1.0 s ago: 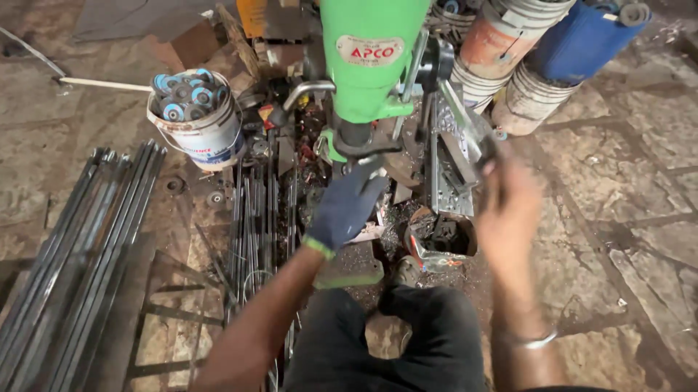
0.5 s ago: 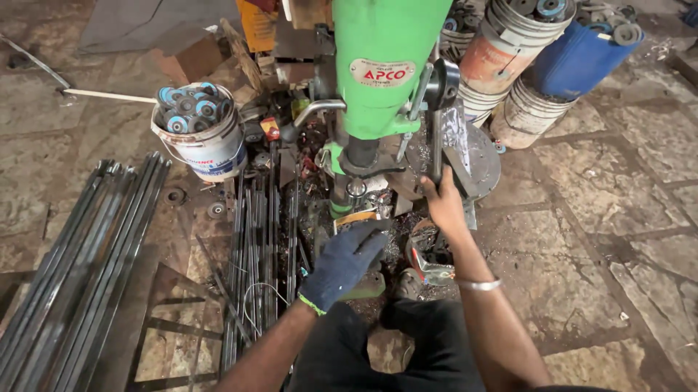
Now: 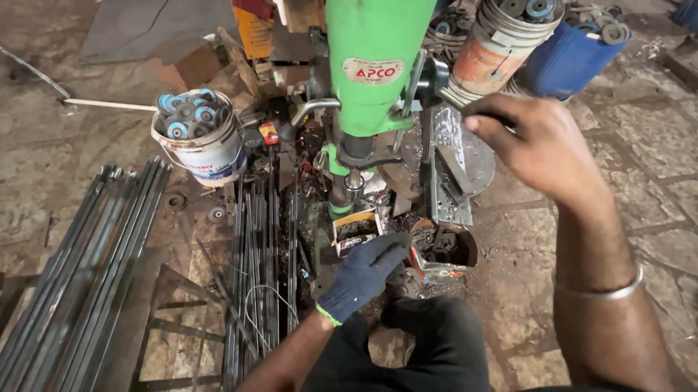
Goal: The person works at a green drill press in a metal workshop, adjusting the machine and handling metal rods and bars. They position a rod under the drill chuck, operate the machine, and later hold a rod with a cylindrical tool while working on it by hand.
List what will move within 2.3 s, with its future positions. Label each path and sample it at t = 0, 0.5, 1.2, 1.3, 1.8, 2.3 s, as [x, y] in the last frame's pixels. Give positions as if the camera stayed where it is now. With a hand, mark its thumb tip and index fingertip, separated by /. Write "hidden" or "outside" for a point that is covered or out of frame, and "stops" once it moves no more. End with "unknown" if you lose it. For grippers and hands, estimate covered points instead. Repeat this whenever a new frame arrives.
drill press feed handle with black grips: [462, 106] [461, 146] [475, 128] [475, 128] [475, 128] [482, 130]
left hand: [399, 250]/[407, 240] [386, 251]/[392, 239] [360, 267]/[364, 258] [357, 265]/[361, 255] [406, 156]/[391, 141] [401, 149]/[394, 139]
right hand: [480, 112]/[480, 109] [480, 184]/[489, 158] [452, 205]/[451, 193] [447, 206]/[445, 196] [546, 81]/[551, 60] [425, 68]/[423, 57]

